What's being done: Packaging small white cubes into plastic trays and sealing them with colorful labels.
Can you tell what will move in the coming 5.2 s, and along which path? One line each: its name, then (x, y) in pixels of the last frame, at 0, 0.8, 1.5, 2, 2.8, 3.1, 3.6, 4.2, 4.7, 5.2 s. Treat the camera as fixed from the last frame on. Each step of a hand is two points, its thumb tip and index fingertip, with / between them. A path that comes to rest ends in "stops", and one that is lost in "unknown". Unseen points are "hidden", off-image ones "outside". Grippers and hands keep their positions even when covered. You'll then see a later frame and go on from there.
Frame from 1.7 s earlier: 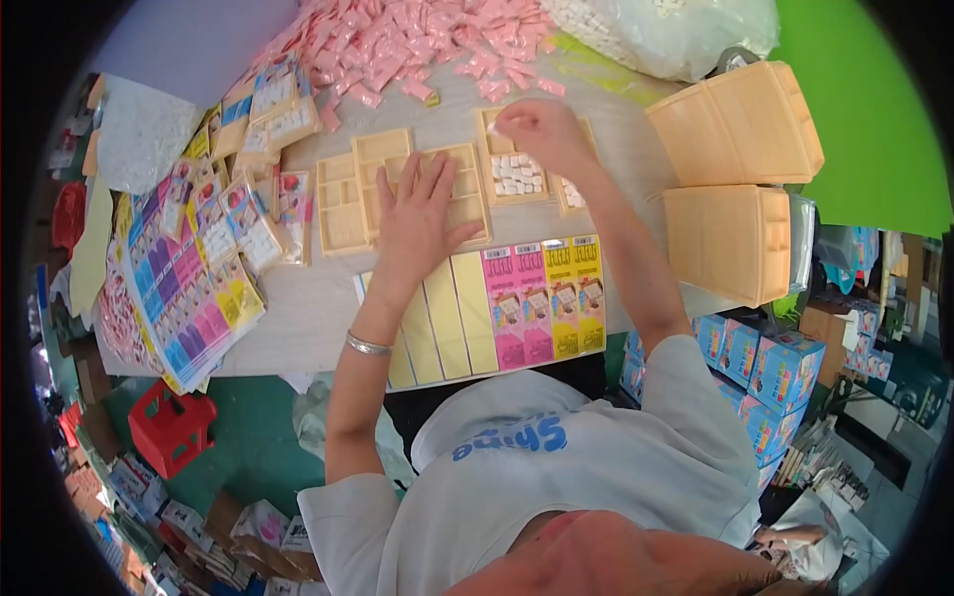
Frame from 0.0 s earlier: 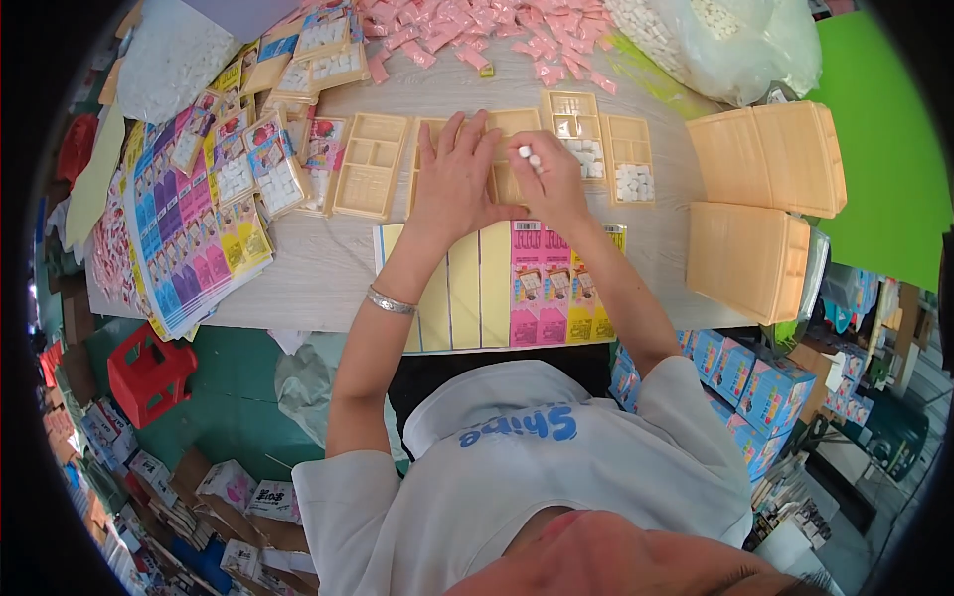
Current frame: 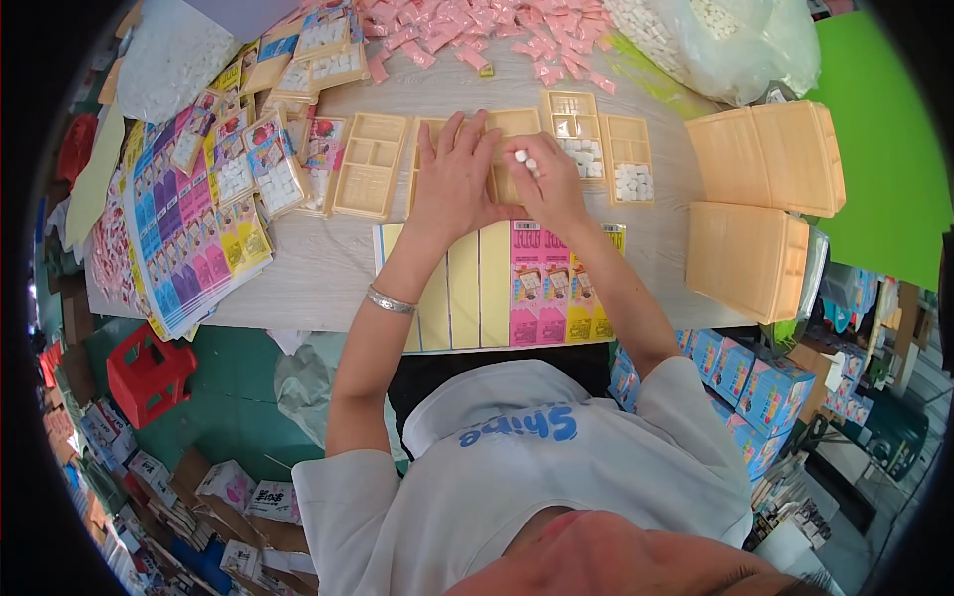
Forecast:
beige plastic compartment tray: (514, 142) (516, 156) (517, 162) (517, 167) (518, 170) (513, 168) (511, 164) stops
beige plastic compartment tray: (428, 161) (447, 169) stops
handful of small white cubes: (525, 159) (523, 184) (527, 191) (524, 186) (521, 194) (521, 194) (519, 186) (520, 188) (527, 187) (516, 185)
left hand: (519, 213)/(496, 133) (512, 208)/(507, 169) (518, 226)/(514, 187) (530, 225)/(535, 195) (506, 156)/(509, 140) (504, 152)/(505, 141) (514, 209)/(515, 196) (521, 244)/(525, 197) (533, 240)/(529, 177) (490, 198)/(505, 157)
right hand: (512, 155)/(512, 145) (552, 178)/(544, 164) (541, 186)/(538, 178) (532, 156)/(532, 148) (552, 230)/(552, 219) (545, 229)/(548, 219) (534, 197)/(536, 186) (551, 183)/(549, 173) (533, 210)/(534, 199) (526, 199)/(527, 189)

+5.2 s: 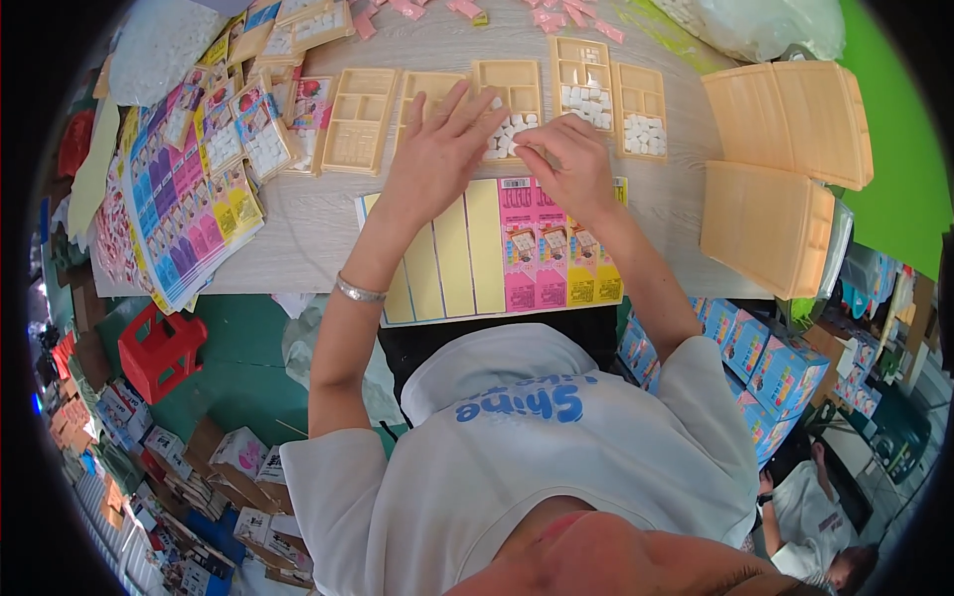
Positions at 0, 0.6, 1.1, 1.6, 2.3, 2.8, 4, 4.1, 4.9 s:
handful of small white cubes: (510, 134) (514, 133) (513, 136) (519, 135) (490, 136) (496, 135) (520, 135) stops
left hand: (485, 151)/(500, 107) (497, 145)/(512, 106) (497, 145)/(512, 106) (506, 147)/(519, 105) (486, 142)/(472, 91) (486, 143)/(479, 93) (424, 173)/(414, 127) (421, 176)/(409, 131) (414, 228)/(401, 201)
right hand: (523, 150)/(523, 139) (526, 164)/(519, 154) (525, 159)/(525, 149) (530, 150)/(531, 140) (496, 133)/(493, 120) (508, 115)/(505, 108) outside outside outside

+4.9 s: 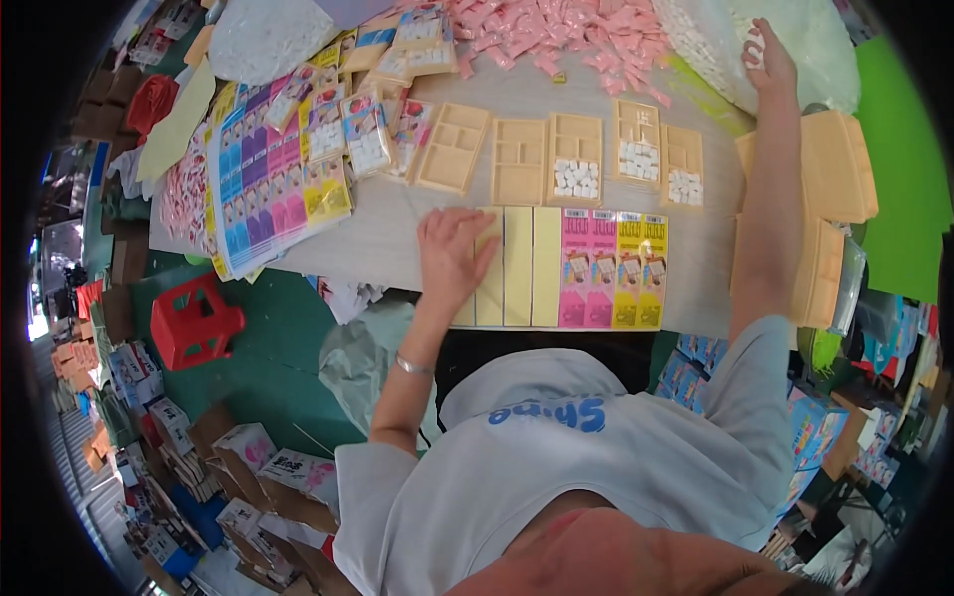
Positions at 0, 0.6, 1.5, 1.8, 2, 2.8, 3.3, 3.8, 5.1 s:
beige plastic compartment tray: (519, 161) (538, 155) (536, 154) (536, 155) (533, 155) (548, 157) stops
beige plastic compartment tray: (453, 146) (453, 146) (453, 146) (453, 146) (453, 146) (453, 146) (453, 146) (453, 146) (496, 151)
handful of small white cubes: (753, 52) (579, 181) (539, 169) (538, 171) (540, 168) (558, 163) (621, 181) (579, 184) (553, 118)
left hand: (496, 238)/(492, 211) (537, 180)/(519, 131) (549, 201)/(522, 148) (549, 201)/(522, 150) (551, 201)/(523, 149) (558, 225)/(540, 172) (570, 238)/(552, 180) (574, 237)/(550, 170) (495, 190)/(479, 178)
right hand: (761, 23)/(754, 25) (588, 135)/(577, 146) (535, 141)/(526, 135) (544, 138)/(534, 130) (536, 136)/(528, 127) (559, 129)/(550, 125) (625, 155)/(615, 150) (565, 176)/(562, 170) (538, 88)/(527, 89)

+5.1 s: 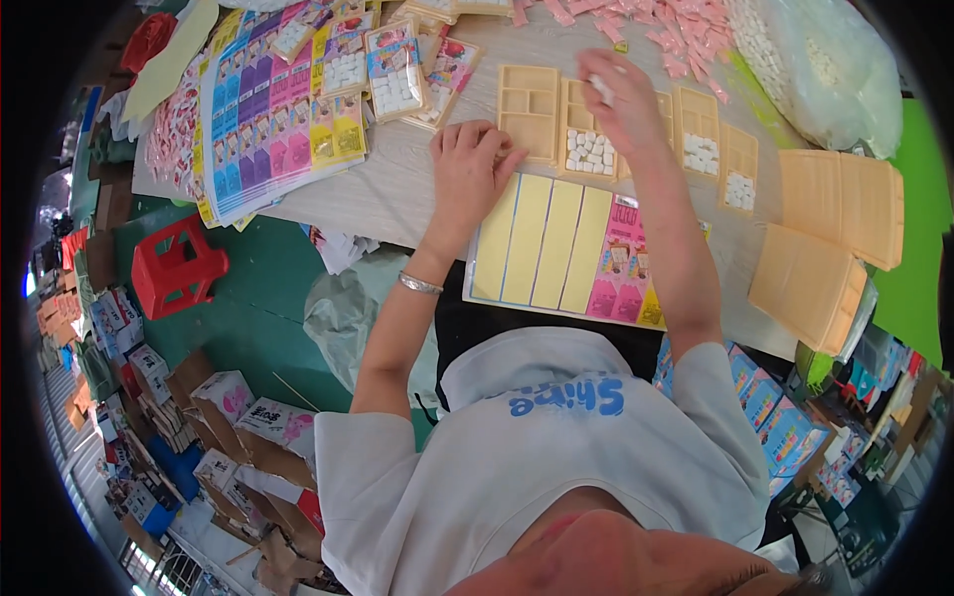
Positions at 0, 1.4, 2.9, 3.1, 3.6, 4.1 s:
handful of small white cubes: (601, 89) (526, 133) stops
left hand: (521, 157)/(505, 142) (534, 150)/(496, 108) (464, 419)/(456, 413) (454, 420)/(450, 417) (454, 423)/(447, 415) (434, 414)/(436, 404)
right hand: (590, 55)/(574, 54) (634, 217)/(628, 197) (628, 402)/(628, 395) (620, 401)/(622, 398) (618, 403)/(624, 404) (630, 419)/(627, 410)

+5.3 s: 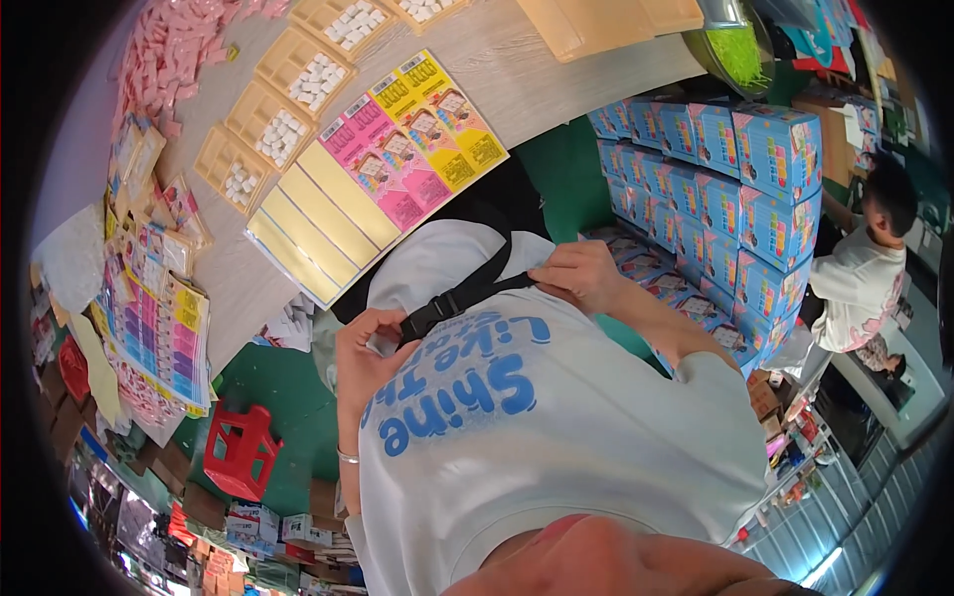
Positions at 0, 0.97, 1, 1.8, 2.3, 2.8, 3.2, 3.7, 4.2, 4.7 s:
handful of small white cubes: hidden hidden hidden hidden hidden (261, 109) (242, 176) (245, 179) (253, 181) (255, 175)
left hand: (415, 345)/(405, 320) (299, 211)/(301, 215) (301, 202)/(301, 205) (233, 197)/(225, 196) (229, 193)/(220, 194) (260, 175)/(225, 165) (270, 171)/(219, 161) (259, 183)/(228, 175) (257, 192)/(246, 189) (258, 191)/(247, 184)
right hand: (540, 285)/(535, 278) (439, 68)/(431, 75) (420, 42)/(410, 47) unknown

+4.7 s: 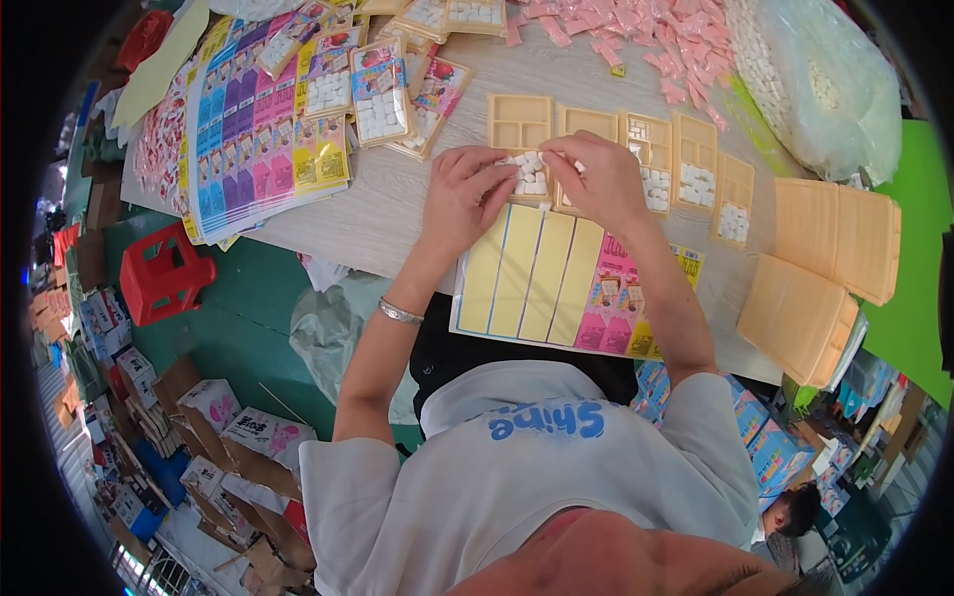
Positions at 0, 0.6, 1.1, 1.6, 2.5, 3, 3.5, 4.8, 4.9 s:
handful of small white cubes: (526, 173) (530, 167) (523, 161) (533, 163) (511, 155) (537, 167) stops
left hand: (508, 183)/(511, 168) (523, 207)/(521, 154) (521, 211)/(524, 167) (536, 222)/(531, 160) (546, 226)/(546, 160) (538, 213)/(530, 141) (530, 211)/(512, 143) (626, 232)/(633, 170) (626, 234)/(632, 171)
right hand: (543, 165)/(544, 156) (543, 180)/(546, 166) (542, 167)/(546, 154) (549, 163)/(549, 156) (595, 202)/(592, 194) (803, 104)/(795, 98) (828, 77)/(830, 83) (651, 185)/(656, 181) (649, 186)/(654, 182)

